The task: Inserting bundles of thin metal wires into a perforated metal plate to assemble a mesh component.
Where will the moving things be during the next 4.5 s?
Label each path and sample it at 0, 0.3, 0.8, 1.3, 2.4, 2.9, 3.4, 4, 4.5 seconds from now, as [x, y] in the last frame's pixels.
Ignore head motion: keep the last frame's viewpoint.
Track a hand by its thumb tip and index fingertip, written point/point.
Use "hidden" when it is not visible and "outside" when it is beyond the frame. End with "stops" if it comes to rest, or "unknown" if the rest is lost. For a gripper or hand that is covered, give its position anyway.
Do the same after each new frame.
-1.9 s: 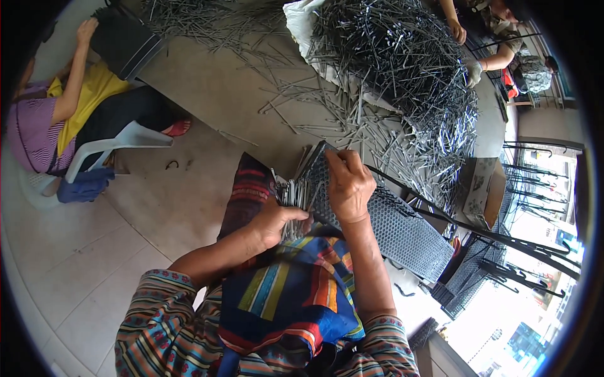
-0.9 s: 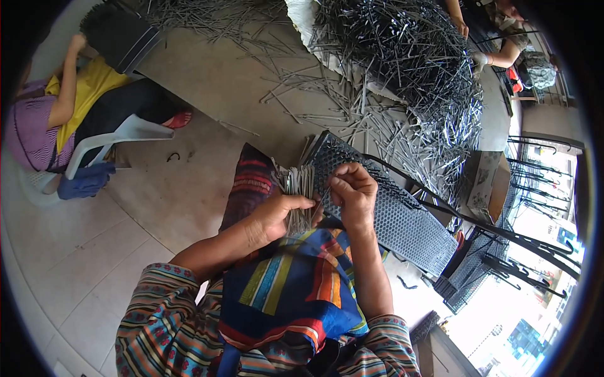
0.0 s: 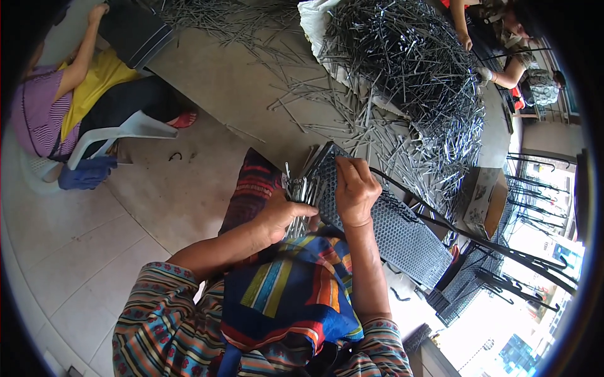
bundle of thin metal wires: [301, 199] [302, 200] [300, 201] [304, 198] [310, 204] [302, 198] [306, 203] [313, 201] [312, 203]
left hand: [316, 211]/[317, 205] [317, 213]/[319, 203] [317, 212]/[318, 200] [317, 211]/[318, 203] [321, 215]/[328, 204] [319, 208]/[317, 203] [324, 213]/[325, 203] stops
right hand: [342, 166]/[341, 160] [336, 185]/[344, 174] [346, 189]/[347, 189] [361, 169]/[364, 169] [335, 202]/[335, 197] [366, 177]/[369, 177] [334, 193]/[338, 179] [374, 184]/[377, 184] [361, 180]/[364, 173]

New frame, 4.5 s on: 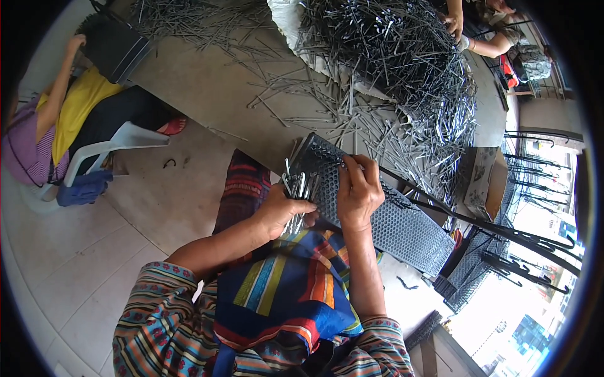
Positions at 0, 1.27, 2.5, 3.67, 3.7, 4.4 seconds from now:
bundle of thin metal wires: [298, 196] [297, 198] [295, 199] [301, 216] [299, 218] [293, 217]
left hand: [314, 206]/[315, 196] [308, 211]/[308, 203] [302, 209]/[305, 199] [311, 227]/[317, 219] [309, 229]/[315, 221] [305, 232]/[309, 216]
right hand: [346, 168]/[349, 161] [368, 186]/[370, 183] [350, 176]/[354, 175] [334, 215]/[335, 207] [336, 214]/[338, 209] [364, 190]/[368, 188]

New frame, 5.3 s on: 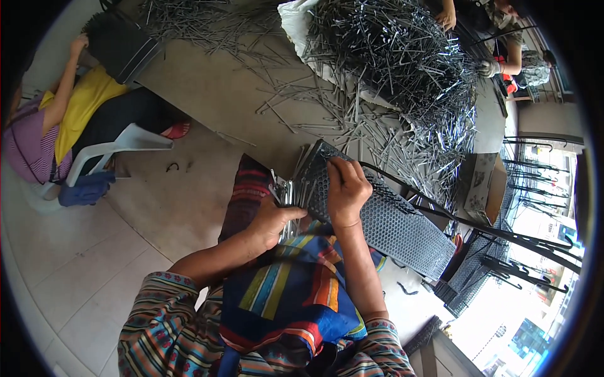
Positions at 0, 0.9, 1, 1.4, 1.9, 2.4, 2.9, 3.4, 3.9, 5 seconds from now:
bundle of thin metal wires: [288, 205] [287, 199] [287, 199] [291, 199] [291, 196] [296, 198] [292, 195] [292, 197] [293, 199] [300, 199]
right hand: [336, 165]/[337, 160] [347, 189]/[349, 187] [360, 183]/[362, 183] [355, 174]/[359, 175] [340, 164]/[342, 162] [340, 168]/[340, 167] [338, 172]/[341, 165] [356, 184]/[359, 183] [355, 175]/[358, 171] [342, 178]/[344, 169]

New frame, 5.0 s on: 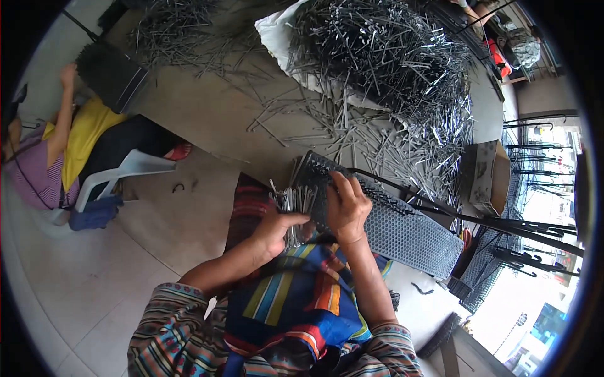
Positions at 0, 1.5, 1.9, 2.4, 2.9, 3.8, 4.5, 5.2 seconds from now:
bundle of thin metal wires: [295, 210] [298, 213] [302, 222] [301, 226] [280, 217] [306, 216] stops
left hand: [307, 217]/[309, 208] [313, 220]/[315, 212] [315, 230]/[318, 220] [315, 230]/[317, 221] [295, 216]/[296, 215] [319, 221]/[322, 220] [320, 219]/[322, 213] [317, 220]/[320, 215]
right hand: [334, 186]/[335, 177] [330, 200]/[331, 189] [325, 216]/[329, 213] [329, 221]/[332, 216] [357, 217]/[361, 217] [359, 183]/[363, 184] [344, 192]/[347, 183] [344, 184]/[344, 180]

